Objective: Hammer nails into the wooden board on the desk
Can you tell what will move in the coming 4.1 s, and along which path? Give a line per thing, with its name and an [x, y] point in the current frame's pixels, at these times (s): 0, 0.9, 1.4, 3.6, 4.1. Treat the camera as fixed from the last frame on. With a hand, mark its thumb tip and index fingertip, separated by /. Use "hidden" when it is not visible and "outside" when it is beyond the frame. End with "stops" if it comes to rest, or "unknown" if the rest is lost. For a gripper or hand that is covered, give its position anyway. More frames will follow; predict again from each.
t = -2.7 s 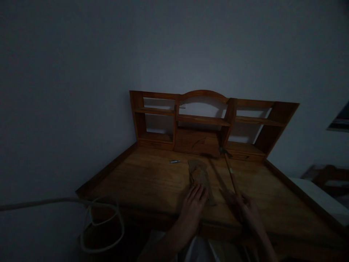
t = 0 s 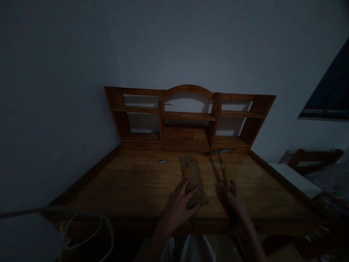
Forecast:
left hand: [198, 206]/[199, 187] [168, 163]/[170, 159] [168, 155]/[167, 155] unknown

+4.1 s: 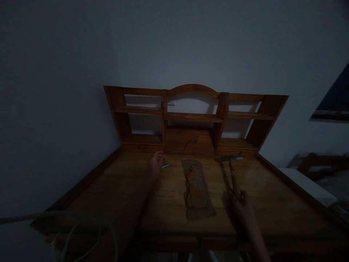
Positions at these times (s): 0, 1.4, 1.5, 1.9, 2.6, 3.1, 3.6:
small metal nail: [161, 153] [197, 169] [197, 170] [197, 171] stops
left hand: [165, 156]/[164, 153] [199, 170]/[196, 169] [199, 170]/[196, 169] [199, 172]/[196, 171] stops

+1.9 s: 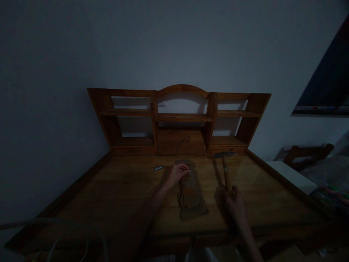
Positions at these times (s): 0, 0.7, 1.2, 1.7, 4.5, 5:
wooden-handled hammer: [227, 175] [226, 176] [227, 176] [226, 177] hidden [206, 190]

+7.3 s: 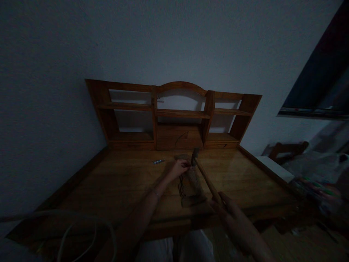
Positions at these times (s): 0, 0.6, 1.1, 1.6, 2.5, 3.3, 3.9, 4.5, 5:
wooden-handled hammer: [208, 181] [218, 173] [226, 177] [225, 171] [224, 171] [223, 171] [221, 171] [204, 182] [204, 182]
small metal nail: [189, 167] [189, 161] [188, 166] [193, 173] [184, 160] [188, 166] [189, 169] stops
left hand: [191, 168]/[191, 167] [189, 163]/[189, 160] [189, 166]/[189, 165] [196, 171]/[196, 171] [185, 160]/[185, 160] [189, 166]/[189, 165] [191, 169]/[188, 168] stops
right hand: [215, 200]/[217, 193] [224, 192]/[225, 188] [226, 189]/[224, 189] [223, 180]/[222, 179] [222, 181]/[222, 180] [221, 180]/[220, 180] [223, 186]/[221, 185] [210, 199]/[210, 194] [210, 200]/[211, 193]

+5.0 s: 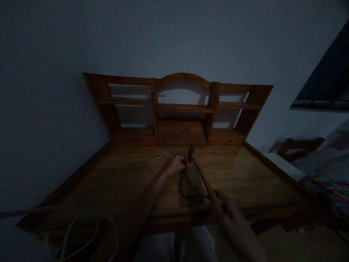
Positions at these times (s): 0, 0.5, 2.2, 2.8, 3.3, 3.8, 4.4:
wooden-handled hammer: [204, 180] [205, 178] [204, 179] [211, 175] [210, 174] [206, 177] [212, 173]
right hand: [210, 200]/[212, 191] [210, 200]/[211, 191] [211, 197]/[212, 191] [218, 194]/[217, 191] [217, 195]/[217, 190] [213, 197]/[214, 191] [218, 192]/[218, 189]

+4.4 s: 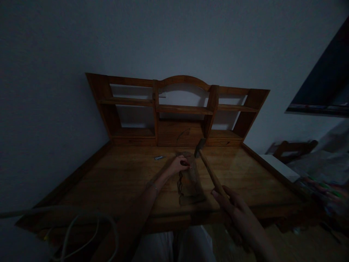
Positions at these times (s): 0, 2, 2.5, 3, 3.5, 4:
wooden-handled hammer: [212, 173] [220, 174] stops
small metal nail: hidden hidden [158, 146] [187, 157] [189, 166] [190, 168]

